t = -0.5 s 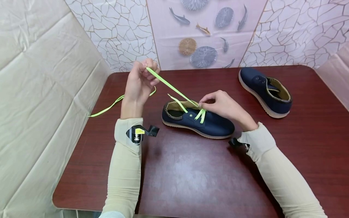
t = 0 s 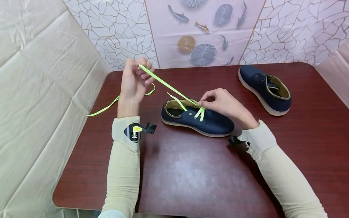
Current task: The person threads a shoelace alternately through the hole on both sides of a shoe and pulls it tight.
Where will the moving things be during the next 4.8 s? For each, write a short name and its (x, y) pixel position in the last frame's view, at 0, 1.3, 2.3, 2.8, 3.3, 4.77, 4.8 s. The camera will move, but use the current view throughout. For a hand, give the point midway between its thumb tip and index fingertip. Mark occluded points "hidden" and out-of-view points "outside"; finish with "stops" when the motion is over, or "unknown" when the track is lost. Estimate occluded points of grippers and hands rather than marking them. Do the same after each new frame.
neon green shoelace: (181, 96) (178, 100) (179, 103) (183, 106) (190, 107) (194, 103) (194, 103)
left hand: (144, 70) (150, 71) (166, 84) (177, 94) (185, 99) (195, 102) (195, 103)
right hand: (203, 105) (203, 103) (202, 107) (201, 102) (206, 101) (199, 98) (200, 98)

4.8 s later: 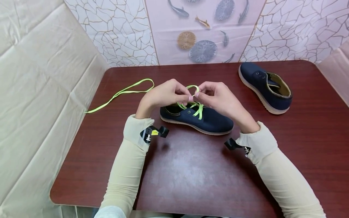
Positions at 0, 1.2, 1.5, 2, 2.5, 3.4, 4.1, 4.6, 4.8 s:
neon green shoelace: (194, 101) (193, 110) (193, 110) (193, 110) (193, 111) (197, 115) stops
left hand: (194, 101) (189, 114) (189, 114) (189, 114) (189, 114) (191, 114) (192, 117) (191, 115) (188, 112)
right hand: (199, 96) (194, 110) (194, 110) (194, 111) stops

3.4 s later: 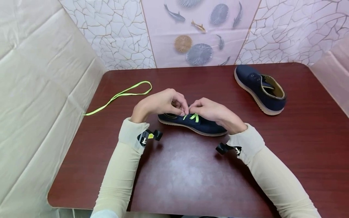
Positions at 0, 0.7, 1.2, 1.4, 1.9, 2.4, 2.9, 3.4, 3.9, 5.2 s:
neon green shoelace: (194, 116) (193, 117) (193, 117) (191, 116) (182, 111) (179, 107) (178, 103) (179, 103) (179, 105) (184, 109)
left hand: (188, 115) (189, 119) (188, 116) (185, 114) (175, 106) (166, 99) (161, 85) (162, 80) (167, 83) (177, 94)
right hand: (192, 112) (192, 112) (191, 113) (192, 114) (196, 113) (196, 108) (196, 106) (198, 104) stops

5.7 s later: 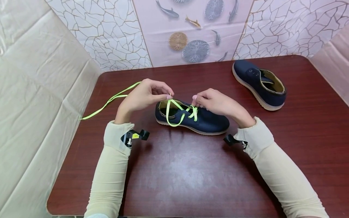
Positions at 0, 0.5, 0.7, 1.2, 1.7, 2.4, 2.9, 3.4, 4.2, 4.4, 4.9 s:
left hand: (175, 98) (176, 99) (176, 101) (176, 104) (175, 107) (176, 107) (176, 106) (176, 107) (177, 107) (177, 107) (180, 101)

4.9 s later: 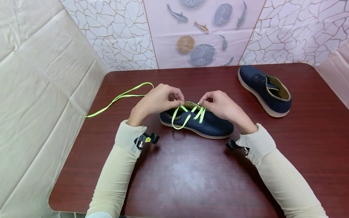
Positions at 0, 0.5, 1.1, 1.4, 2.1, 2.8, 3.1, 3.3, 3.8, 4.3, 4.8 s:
neon green shoelace: (189, 114) (196, 112) (198, 111) (199, 110) (202, 106) (202, 107) (203, 106) (207, 103) (212, 100) stops
left hand: (186, 103) (202, 103) (203, 103) (203, 96) (202, 105) (204, 94) (203, 98) (200, 102) (202, 101) stops
right hand: (203, 104) (204, 100) (205, 101) (202, 103) (209, 88) (202, 102) (205, 100) (206, 96) (211, 85) (208, 84) (201, 99)

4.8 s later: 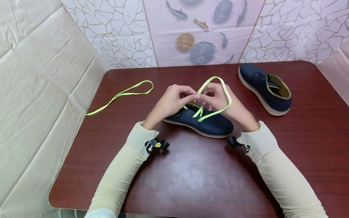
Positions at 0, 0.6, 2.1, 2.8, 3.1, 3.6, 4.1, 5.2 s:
neon green shoelace: (210, 100) (211, 100) (206, 112) (207, 112) (206, 113) (202, 119) stops
left hand: (201, 97) (200, 97) (194, 100) (194, 101) (193, 101) (193, 100) (193, 100) (196, 103)
right hand: (200, 98) (201, 98) (202, 98) (199, 100) (199, 102) (201, 106) (203, 106) (199, 109)

